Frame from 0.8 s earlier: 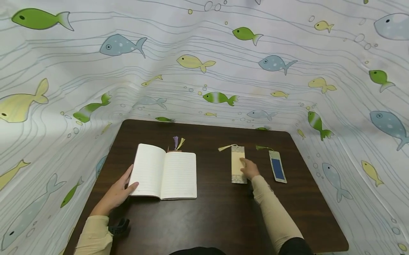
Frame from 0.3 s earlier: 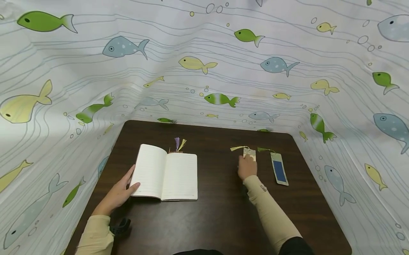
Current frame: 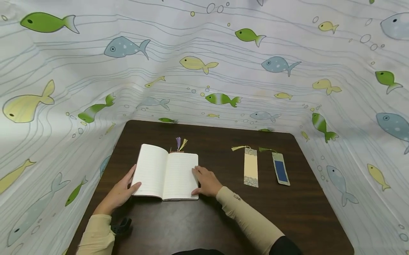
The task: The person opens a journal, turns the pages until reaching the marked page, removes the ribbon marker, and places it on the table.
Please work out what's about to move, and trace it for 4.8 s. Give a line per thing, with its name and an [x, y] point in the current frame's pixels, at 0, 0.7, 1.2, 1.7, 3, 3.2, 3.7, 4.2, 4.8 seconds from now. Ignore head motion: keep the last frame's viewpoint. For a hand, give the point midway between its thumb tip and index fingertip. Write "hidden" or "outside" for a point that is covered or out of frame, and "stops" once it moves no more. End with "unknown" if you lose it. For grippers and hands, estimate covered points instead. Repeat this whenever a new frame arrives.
right hand: [190, 181] [182, 175] [156, 186] [173, 186] [162, 183] [152, 194] [181, 185] [186, 181] [167, 177]

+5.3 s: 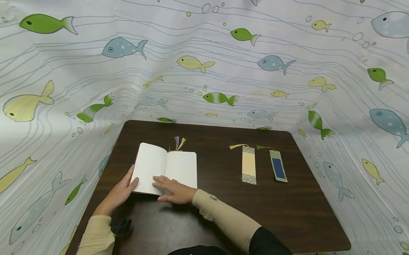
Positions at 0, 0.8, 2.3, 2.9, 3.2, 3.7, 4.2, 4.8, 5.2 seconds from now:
right hand: [152, 192] [186, 181] [183, 183] [186, 179] [179, 174] [153, 187] [153, 192] [184, 185] [186, 180]

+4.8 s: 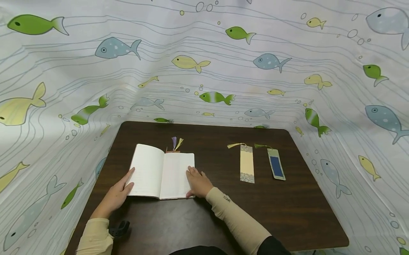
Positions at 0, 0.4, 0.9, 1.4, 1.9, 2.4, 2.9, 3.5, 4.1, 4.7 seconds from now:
red bookmark with purple tassel: hidden hidden [172, 170] [172, 170] [170, 172] [194, 165] [222, 163] stops
left hand: [128, 176] [128, 177] [131, 180] [132, 180] [133, 186] stops
right hand: [181, 186] [183, 180] [163, 174] [151, 186] [169, 173] [192, 166] [221, 164] [212, 163] [184, 186] [176, 176]

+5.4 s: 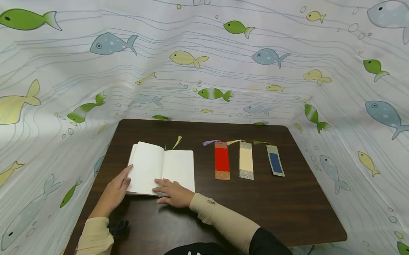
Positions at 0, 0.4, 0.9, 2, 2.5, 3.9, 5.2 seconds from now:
left hand: [127, 173] [132, 183] [132, 183] [132, 180] [128, 176] unknown
right hand: [150, 198] [165, 187] [182, 183] [159, 184] [149, 201] [184, 177] [150, 196]

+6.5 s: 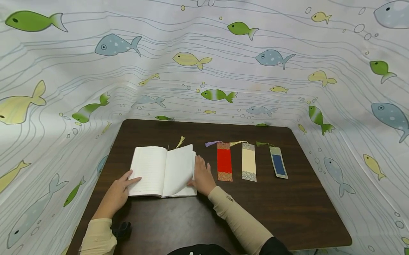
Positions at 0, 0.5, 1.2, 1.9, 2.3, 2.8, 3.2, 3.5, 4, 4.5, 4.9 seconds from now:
pale green bookmark with yellow tassel: hidden hidden hidden hidden hidden [172, 184] [172, 184] [172, 184] [169, 174] [169, 173] [189, 168]
left hand: [128, 183] [128, 183] [133, 180] [134, 184] [134, 184] [134, 184] [130, 182] [128, 173] [134, 181] stops
right hand: [186, 172] [158, 182] [150, 194] [185, 182] [185, 179] [169, 172] [150, 191] [147, 194] [169, 171] [169, 172] [189, 168]

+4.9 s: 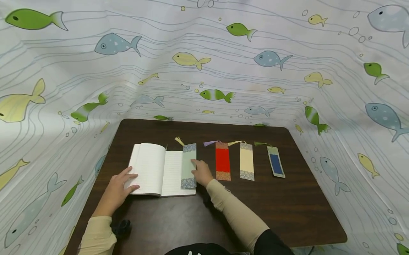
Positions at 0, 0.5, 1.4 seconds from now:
pale green bookmark with yellow tassel: [189, 166] [204, 168] [205, 163]
right hand: [187, 167] [201, 170] unknown

